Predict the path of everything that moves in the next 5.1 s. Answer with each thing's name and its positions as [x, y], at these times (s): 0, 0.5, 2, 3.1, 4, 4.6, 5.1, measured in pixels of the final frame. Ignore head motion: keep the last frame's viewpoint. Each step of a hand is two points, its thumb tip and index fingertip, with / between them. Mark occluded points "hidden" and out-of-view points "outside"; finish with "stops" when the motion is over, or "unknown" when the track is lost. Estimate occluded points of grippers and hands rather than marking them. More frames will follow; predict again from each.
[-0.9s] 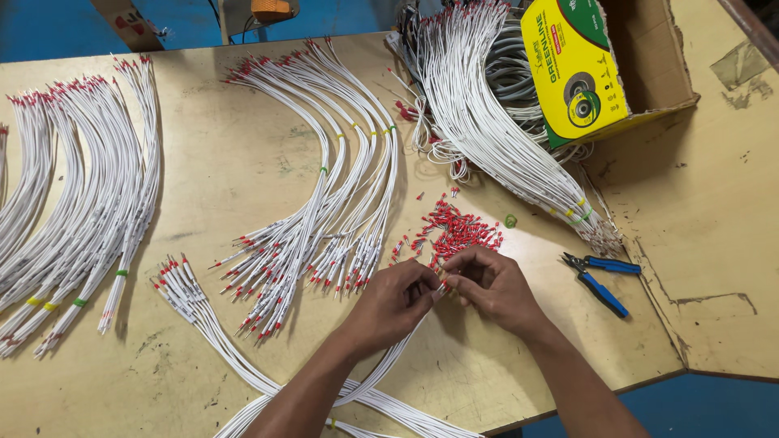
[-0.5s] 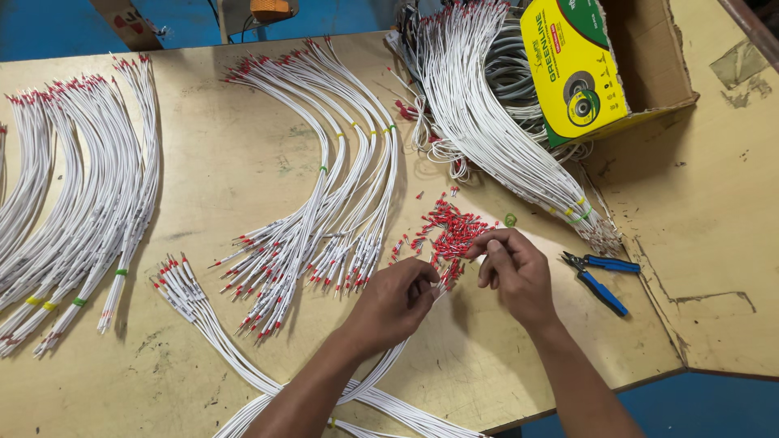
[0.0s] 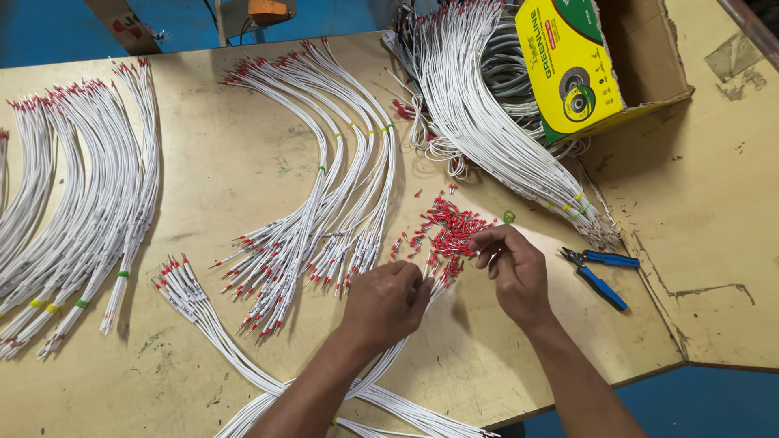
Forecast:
left hand: [431, 283]/[415, 291] [441, 325]/[411, 300] [419, 308]/[403, 308] [423, 306]/[408, 302] [422, 302]/[409, 301] [431, 303]/[431, 304] [433, 307]/[434, 312]
right hand: [505, 256]/[478, 241] [490, 250]/[477, 242] [485, 255]/[471, 248] [481, 258]/[466, 249] [475, 258]/[462, 251] [474, 261]/[461, 252] [470, 266]/[452, 246]

